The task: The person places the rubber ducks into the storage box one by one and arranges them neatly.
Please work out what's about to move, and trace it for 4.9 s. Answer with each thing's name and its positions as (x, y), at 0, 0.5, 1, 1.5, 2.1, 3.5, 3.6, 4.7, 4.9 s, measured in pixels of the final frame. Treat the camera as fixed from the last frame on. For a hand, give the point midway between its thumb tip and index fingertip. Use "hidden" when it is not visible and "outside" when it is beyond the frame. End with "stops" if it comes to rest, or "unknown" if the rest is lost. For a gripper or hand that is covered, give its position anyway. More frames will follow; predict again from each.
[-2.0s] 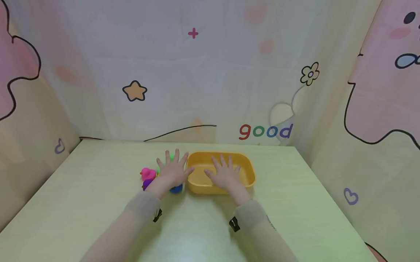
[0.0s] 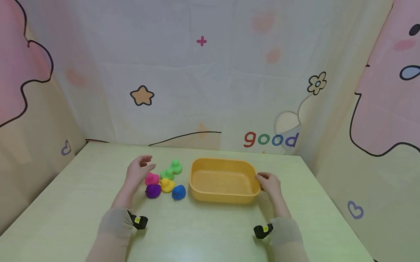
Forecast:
pink rubber duck: (152, 179) (152, 179) (152, 179) (152, 179) (150, 178) (143, 179) (142, 180) (145, 169) (147, 167)
left hand: (159, 158) (156, 167) (157, 171) (157, 174) (156, 174) (147, 176) (148, 177) (154, 164) (156, 163)

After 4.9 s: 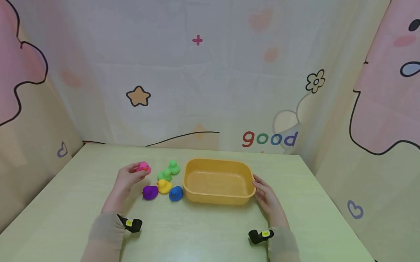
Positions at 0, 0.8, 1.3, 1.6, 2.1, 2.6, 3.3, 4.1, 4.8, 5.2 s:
pink rubber duck: (144, 168) (178, 160) (209, 161) (225, 165) (239, 170) (240, 176) (240, 182) stops
left hand: (153, 164) (184, 157) (214, 160) (229, 163) (242, 168) (244, 174) (242, 178) (199, 161) (159, 171) (157, 182)

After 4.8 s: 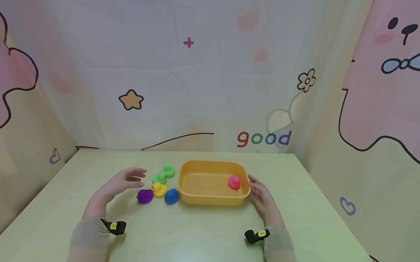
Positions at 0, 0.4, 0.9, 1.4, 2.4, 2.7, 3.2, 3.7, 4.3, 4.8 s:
purple rubber duck: (145, 196) (145, 196) (145, 195) (144, 195) (138, 174) (143, 172) (154, 167) (178, 161) (210, 163) (223, 167)
left hand: (153, 174) (152, 185) (153, 192) (152, 191) (146, 171) (151, 169) (160, 164) (183, 159) (212, 160) (226, 164)

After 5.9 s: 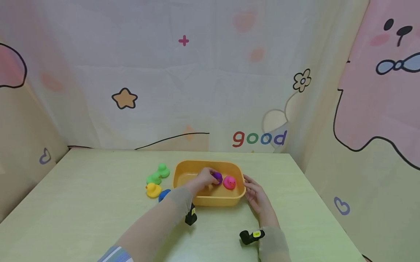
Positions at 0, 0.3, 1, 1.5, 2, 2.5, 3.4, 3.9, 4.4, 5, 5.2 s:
yellow rubber duck: (154, 190) (154, 190) (154, 190) (154, 190) (154, 190) (153, 190) (133, 181) (133, 184) stops
left hand: (221, 176) (220, 177) (200, 165) (171, 171) (160, 181) (161, 185) (142, 177) (142, 179) stops

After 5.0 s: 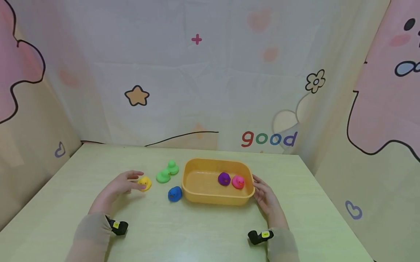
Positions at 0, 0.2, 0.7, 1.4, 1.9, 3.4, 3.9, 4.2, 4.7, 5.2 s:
yellow rubber duck: (144, 183) (145, 183) (144, 184) (142, 179) (141, 175) (170, 159) (195, 160) (205, 163) (212, 171) (212, 176)
left hand: (152, 177) (153, 178) (152, 180) (151, 176) (148, 172) (174, 156) (199, 157) (209, 161) (216, 168) (216, 173)

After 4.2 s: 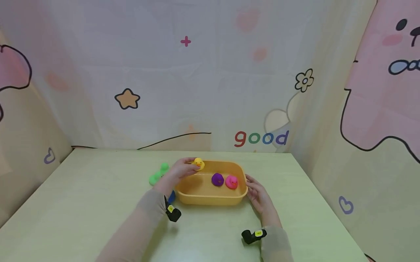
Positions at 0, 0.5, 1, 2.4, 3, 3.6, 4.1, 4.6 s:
yellow rubber duck: (198, 164) (205, 171) (206, 177) stops
left hand: (202, 162) (209, 169) (209, 174) (192, 163) (167, 168) (165, 174) (164, 174) (158, 174)

